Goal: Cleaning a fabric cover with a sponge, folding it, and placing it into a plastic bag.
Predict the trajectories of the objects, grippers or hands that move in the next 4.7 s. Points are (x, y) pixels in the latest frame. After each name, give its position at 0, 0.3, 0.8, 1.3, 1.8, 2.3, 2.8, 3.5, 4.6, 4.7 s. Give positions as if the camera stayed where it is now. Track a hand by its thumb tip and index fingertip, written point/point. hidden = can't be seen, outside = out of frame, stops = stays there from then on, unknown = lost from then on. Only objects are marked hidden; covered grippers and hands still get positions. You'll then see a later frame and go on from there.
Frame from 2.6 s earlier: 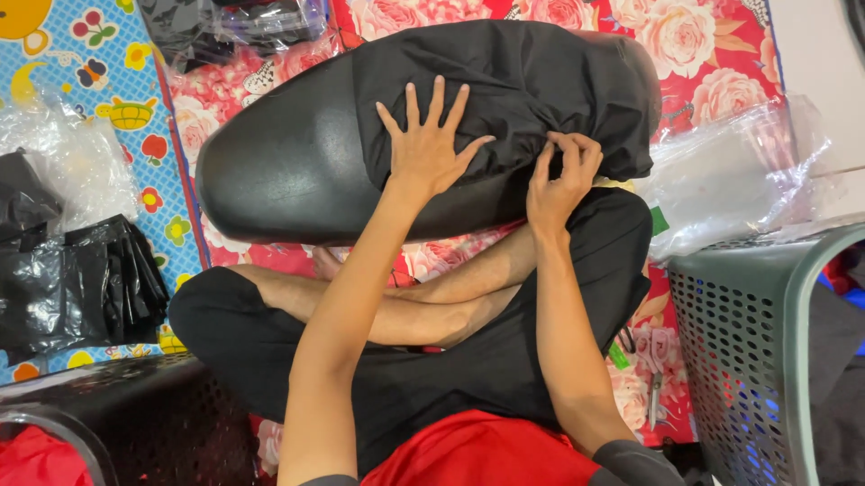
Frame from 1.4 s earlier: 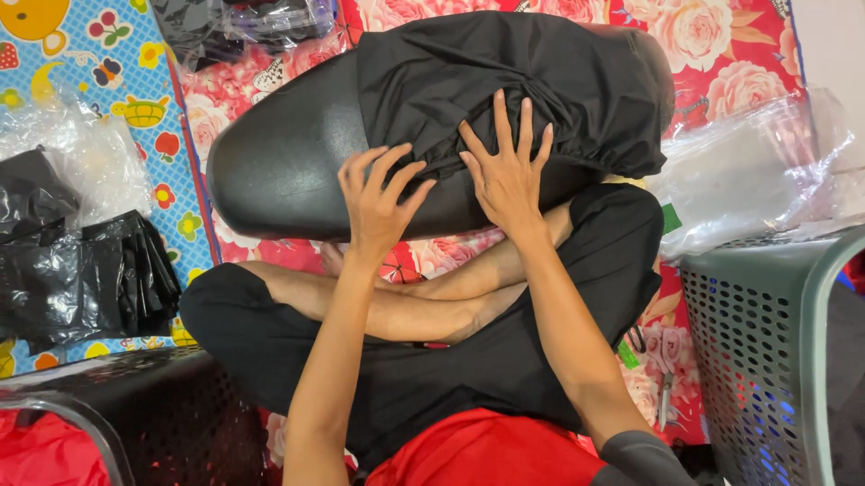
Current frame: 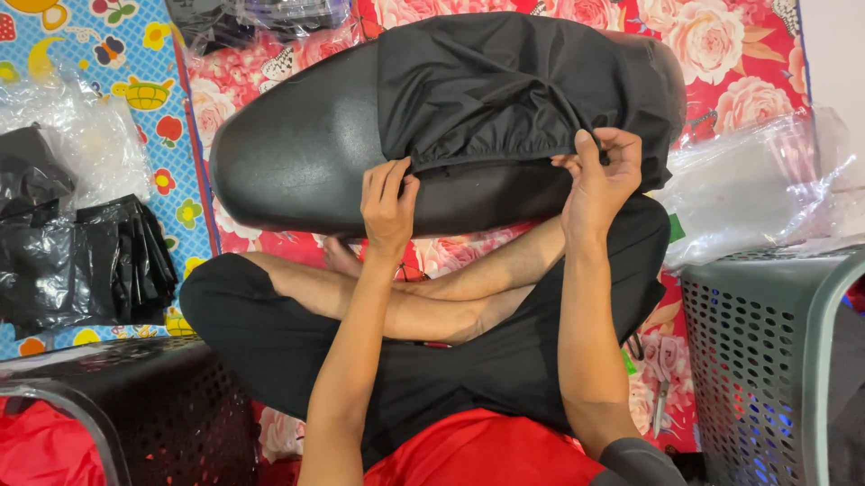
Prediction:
left hand: (401, 169)/(410, 157) (396, 174)/(405, 156) (402, 171)/(407, 187) (409, 164)/(409, 185) (403, 166)/(405, 172) (399, 170)/(405, 174) (396, 166)/(404, 158) (403, 164)/(402, 167) (392, 182)/(396, 182) (402, 186)/(395, 178)
right hand: (583, 129)/(600, 131) (583, 140)/(594, 144) (584, 143)/(593, 147) (590, 134)/(601, 132) (600, 147)/(599, 145) (598, 148)/(605, 152) (596, 148)/(603, 149) (591, 149)/(597, 149) (575, 145)/(572, 145) (571, 146)/(568, 143)

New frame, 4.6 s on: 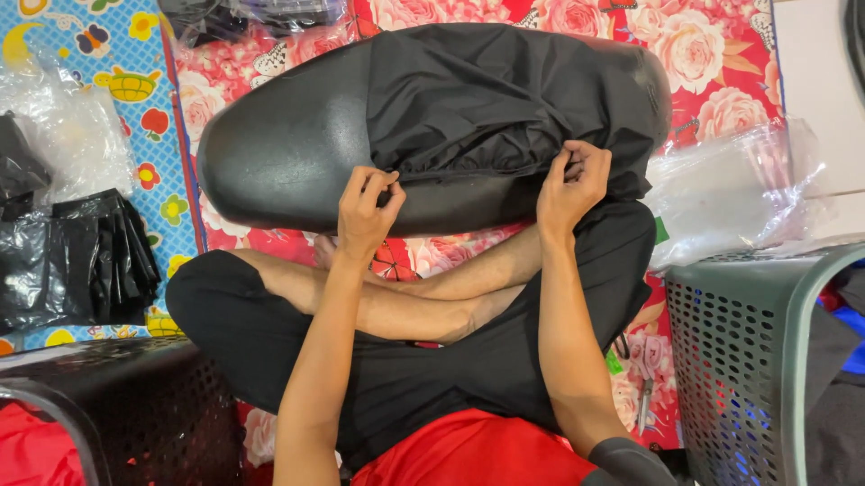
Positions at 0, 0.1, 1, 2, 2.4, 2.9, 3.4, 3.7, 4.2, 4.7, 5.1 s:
black fabric seat cover: (506, 103) (507, 104) (512, 106) (521, 107) (516, 110) (527, 107) (479, 112) (458, 103) (460, 105) (452, 109) (448, 110)
left hand: (391, 179)/(395, 179) (402, 183)/(395, 175) (470, 144)/(450, 93) (545, 164)/(562, 113) (541, 170)/(556, 138) (541, 169)/(552, 137) (534, 181)/(527, 146) (525, 176)/(514, 153) (403, 185)/(365, 158) (393, 168)/(383, 162) (394, 172)/(388, 167)
right hand: (572, 147)/(569, 147) (568, 147)/(565, 145) (490, 150)/(506, 110) (616, 155)/(642, 140) (631, 187)/(641, 188) (707, 159)/(725, 159) (582, 121)/(593, 133) (374, 176)/(374, 169) (397, 167)/(394, 166) (460, 161)/(468, 118) (472, 156)/(469, 121)

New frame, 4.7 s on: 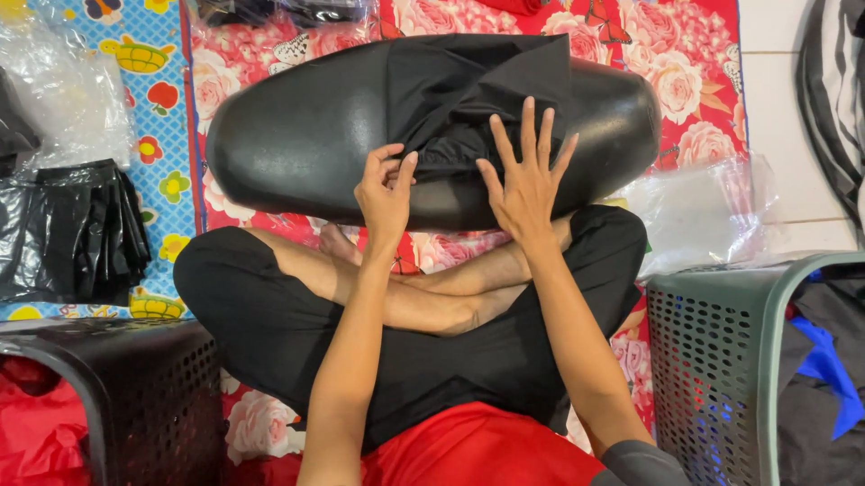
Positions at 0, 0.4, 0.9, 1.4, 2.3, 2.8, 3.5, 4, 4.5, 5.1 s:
black fabric seat cover: (477, 105) (473, 106) (469, 108) (474, 108) (476, 103) (478, 105) (477, 103) (477, 101) (478, 101) (454, 131)
left hand: (413, 158)/(403, 151) (418, 160)/(412, 155) (411, 161)/(409, 169) (417, 176)/(401, 162) (446, 176)/(437, 143) (442, 172)/(438, 139) (442, 172)/(435, 140) (442, 172)/(437, 141) (440, 172)/(435, 142) (384, 166)/(385, 159)
right hand: (481, 155)/(493, 114) (487, 154)/(489, 120) (453, 123)/(457, 103) (452, 124)/(453, 89) (488, 109)/(496, 95) (488, 188)/(504, 185) (484, 179)/(494, 175) (478, 176)/(499, 178) (458, 152)/(479, 161) (485, 155)/(504, 112)

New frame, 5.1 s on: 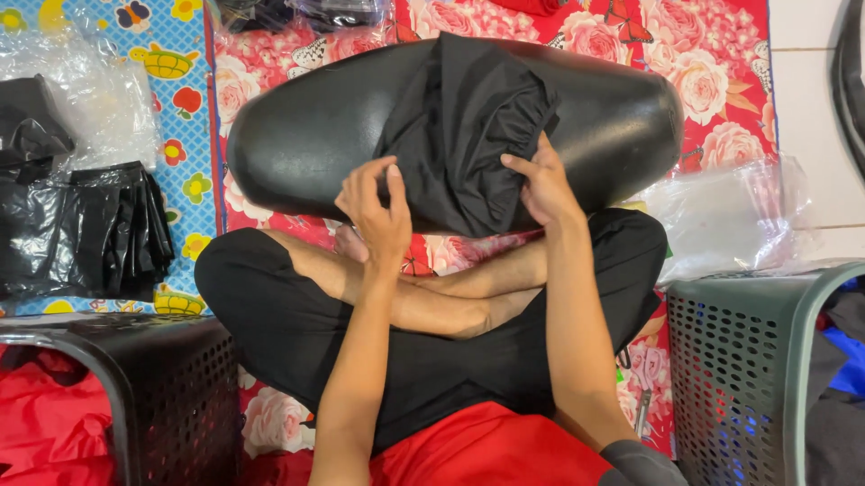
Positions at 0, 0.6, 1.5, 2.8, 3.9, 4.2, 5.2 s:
black fabric seat cover: (466, 132) (472, 135) (469, 141) (467, 132) (469, 120) (469, 113) (463, 101)
left hand: (397, 166)/(397, 159) (430, 114)/(435, 102) (397, 72)/(402, 57) (451, 169)/(445, 103) (454, 142)/(460, 144) (452, 137)/(457, 111) (416, 73)/(411, 108)
right hand: (497, 156)/(517, 114) (520, 143)/(504, 102) (519, 144)/(504, 105) (551, 174)/(516, 135) (528, 134)/(533, 136) (515, 91)/(534, 125) (525, 113)/(513, 67)

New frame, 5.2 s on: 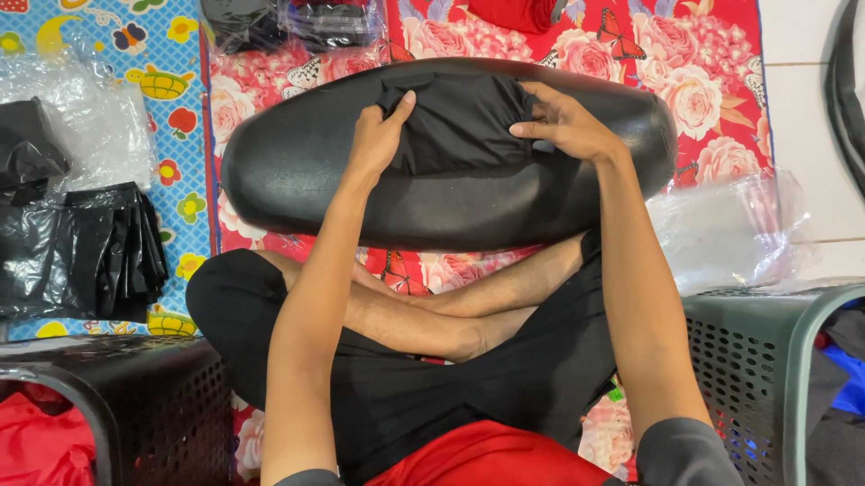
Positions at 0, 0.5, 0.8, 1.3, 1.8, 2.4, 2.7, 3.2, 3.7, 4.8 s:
left hand: (410, 97)/(406, 131) (406, 91)/(407, 124) (396, 85)/(394, 111) (386, 71)/(383, 102) (384, 79)/(368, 95) (497, 120)/(494, 75) (494, 124)/(490, 76) (495, 123)/(489, 70) (496, 125)/(490, 72) (496, 136)/(489, 78)
right hand: (519, 135)/(507, 90) (517, 89)/(521, 99) (516, 70)/(522, 86) (508, 70)/(520, 82) (513, 63)/(526, 81) (508, 65)/(519, 93) (515, 94)/(529, 80) (506, 91)/(516, 92) (517, 76)/(509, 104) (504, 119)/(507, 88)

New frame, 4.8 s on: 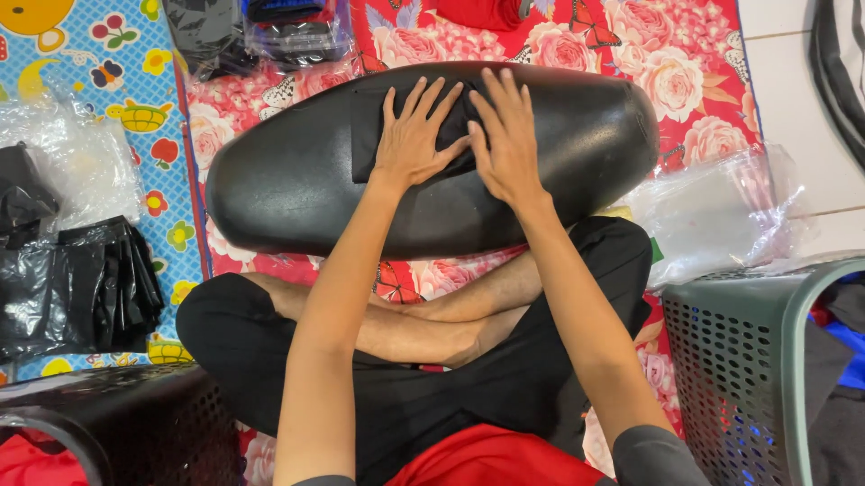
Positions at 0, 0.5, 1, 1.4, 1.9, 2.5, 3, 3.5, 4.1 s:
left hand: (470, 142)/(457, 84) (448, 130)/(439, 81) (386, 99)/(376, 94) (380, 89)/(376, 89) (364, 89)/(360, 83) (445, 128)/(445, 87) (328, 103)/(308, 94) (379, 113)/(368, 83) (456, 134)/(451, 88)
right hand: (472, 126)/(471, 95) (443, 119)/(461, 76) (449, 114)/(462, 78) (446, 121)/(458, 78) (445, 121)/(458, 83) (454, 119)/(455, 84) (454, 121)/(454, 84) (455, 121)/(455, 83) (455, 123)/(459, 76)

